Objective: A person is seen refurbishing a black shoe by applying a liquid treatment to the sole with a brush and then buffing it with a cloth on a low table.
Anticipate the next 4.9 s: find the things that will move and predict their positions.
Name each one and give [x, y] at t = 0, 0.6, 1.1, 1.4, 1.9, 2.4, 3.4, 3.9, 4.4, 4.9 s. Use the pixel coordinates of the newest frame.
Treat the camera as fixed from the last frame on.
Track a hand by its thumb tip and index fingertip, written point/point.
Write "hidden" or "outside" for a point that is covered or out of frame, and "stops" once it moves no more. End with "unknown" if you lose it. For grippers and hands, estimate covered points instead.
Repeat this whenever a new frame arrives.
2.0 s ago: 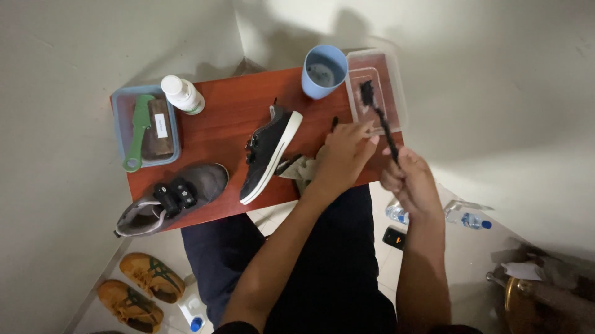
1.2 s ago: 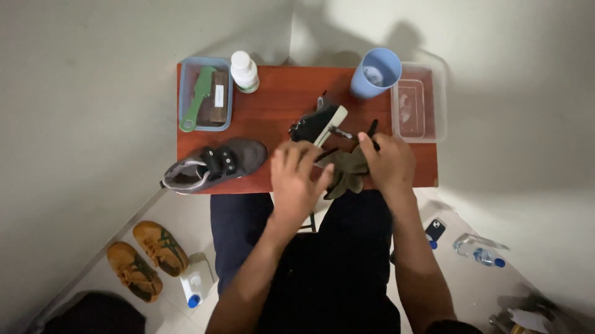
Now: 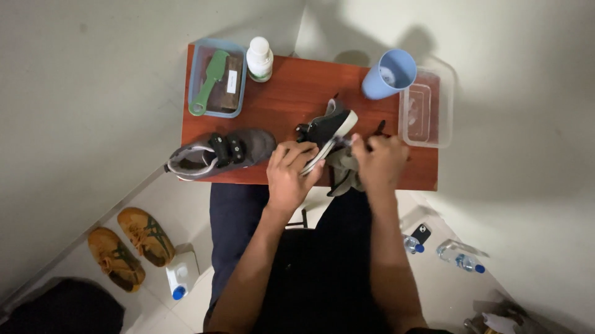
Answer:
long thin black brush: [372, 148] [373, 148] [369, 153] [354, 168] [352, 172] [353, 172] [358, 155] [361, 162] [356, 165] [361, 159]
right hand: [353, 136]/[368, 153] [352, 133]/[367, 148] [355, 140]/[361, 161] [337, 155]/[344, 171] [335, 155]/[344, 179] [337, 148]/[347, 179] [347, 139]/[347, 144] [348, 147]/[348, 156] [339, 153]/[343, 161] [349, 145]/[352, 150]

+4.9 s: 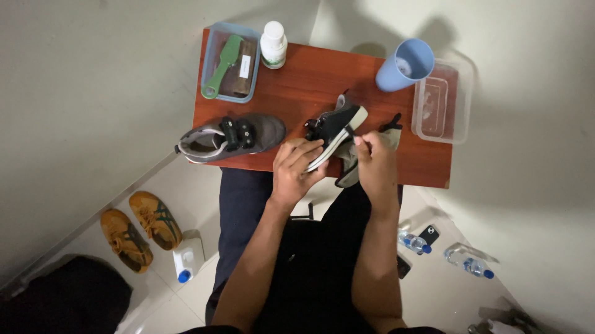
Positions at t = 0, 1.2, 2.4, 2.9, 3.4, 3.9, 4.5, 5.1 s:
long thin black brush: [369, 151] [369, 152] [360, 157] [362, 155] [370, 144] [385, 135] [385, 141] [393, 136]
right hand: [358, 137]/[360, 142] [355, 137]/[358, 150] [342, 147]/[348, 150] [343, 146]/[350, 151] [356, 134]/[362, 139] [370, 122]/[375, 129] [361, 127]/[370, 137] [371, 114]/[386, 137]

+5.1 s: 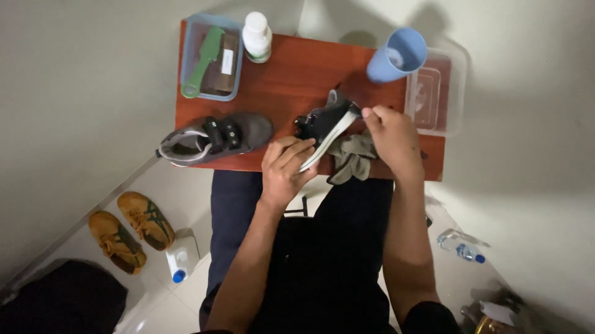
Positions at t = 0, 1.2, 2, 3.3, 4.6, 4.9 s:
black shoe with white sole: [321, 128] [336, 132] [323, 132] [327, 129] stops
long thin black brush: [388, 131] [419, 138] [393, 144] [384, 135] [358, 157] [385, 131]
left hand: [318, 155]/[316, 150] [341, 145]/[343, 119] [332, 144]/[336, 107] [327, 146]/[325, 108] [320, 144]/[321, 112] [322, 145]/[323, 113]
right hand: [365, 108]/[380, 132] [406, 115]/[404, 150] [386, 122]/[385, 129] [371, 115]/[376, 136] [341, 137]/[349, 158] [371, 117]/[376, 128]

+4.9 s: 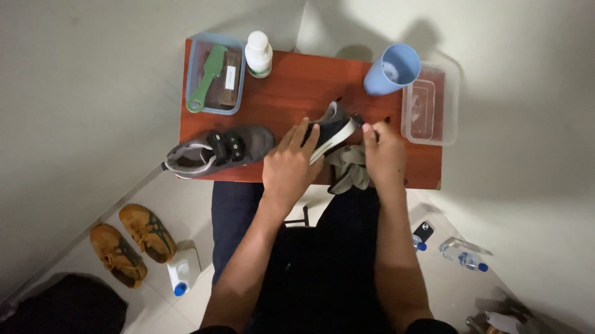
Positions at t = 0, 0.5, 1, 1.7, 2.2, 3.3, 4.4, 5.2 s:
long thin black brush: [379, 141] [382, 153] [383, 153] [363, 164] [382, 145] [382, 149] [379, 164] [414, 156]
left hand: [318, 156]/[318, 125] [317, 159]/[324, 130] [318, 157]/[325, 130] [318, 158]/[323, 129] [316, 158]/[323, 129] [317, 158]/[322, 129] [330, 157]/[330, 118] [336, 143]/[343, 121]
right hand: [365, 128]/[370, 138] [370, 137]/[369, 147] [371, 137]/[372, 149] [350, 151]/[352, 158] [370, 127]/[372, 146] [372, 131]/[372, 148] [366, 148]/[365, 158] [402, 135]/[393, 161]

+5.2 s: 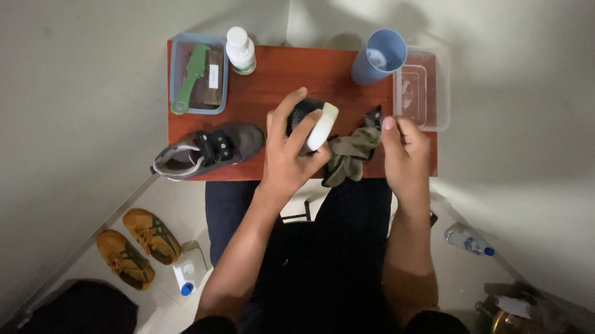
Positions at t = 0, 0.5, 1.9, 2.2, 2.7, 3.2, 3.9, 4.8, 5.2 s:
black shoe with white sole: [310, 127] [319, 142] [337, 150] [330, 151] [335, 147] [329, 144] [324, 158] [321, 154] [323, 148]
long thin black brush: [403, 139] [390, 141] [425, 125] [406, 126] [418, 120] [414, 117] [390, 127] [396, 117] [395, 120]
left hand: [321, 130]/[325, 107] [335, 148]/[336, 129] [359, 153]/[359, 134] [361, 155]/[360, 134] [355, 151]/[355, 128] [351, 151]/[345, 128] [349, 164]/[340, 140] [345, 157]/[335, 137] [347, 153]/[334, 130]
right hand: [388, 118]/[382, 145] [373, 123]/[369, 137] [375, 110]/[392, 132] [347, 125]/[373, 144] [381, 104]/[401, 134] [387, 96]/[405, 130] [345, 120]/[382, 149] [361, 107]/[379, 135] [356, 109]/[385, 138]

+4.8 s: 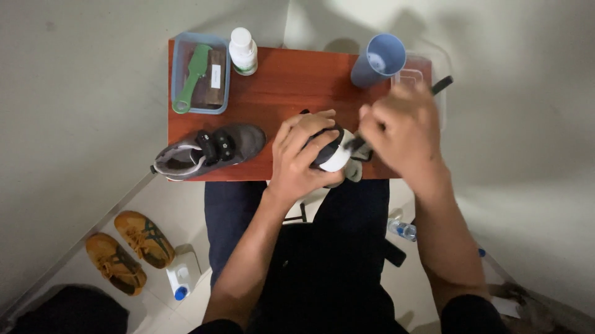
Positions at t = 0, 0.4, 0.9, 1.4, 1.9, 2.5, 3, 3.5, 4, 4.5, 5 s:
black shoe with white sole: [328, 148] [330, 143] [329, 122] [330, 116] [327, 122] [331, 141] [331, 144] stops
long thin black brush: [400, 113] [399, 116] [409, 109] [395, 138] [396, 110] [399, 104] [398, 107] [401, 109] [397, 116] [393, 113] [408, 115]
left hand: [351, 151]/[343, 131] [352, 148]/[341, 124] [351, 141]/[329, 101] [341, 140]/[329, 96] [336, 135]/[326, 102] [339, 152]/[336, 126] [341, 153]/[338, 130] [340, 153]/[337, 134] stops
right hand: [366, 103]/[383, 132] [362, 105]/[388, 134] [367, 91]/[395, 121] [345, 137]/[367, 140] [362, 91]/[383, 120] [365, 79]/[391, 115] [367, 81]/[392, 119] [376, 82]/[397, 121] [369, 92]/[391, 133] [368, 88]/[391, 127] [357, 108]/[390, 137]

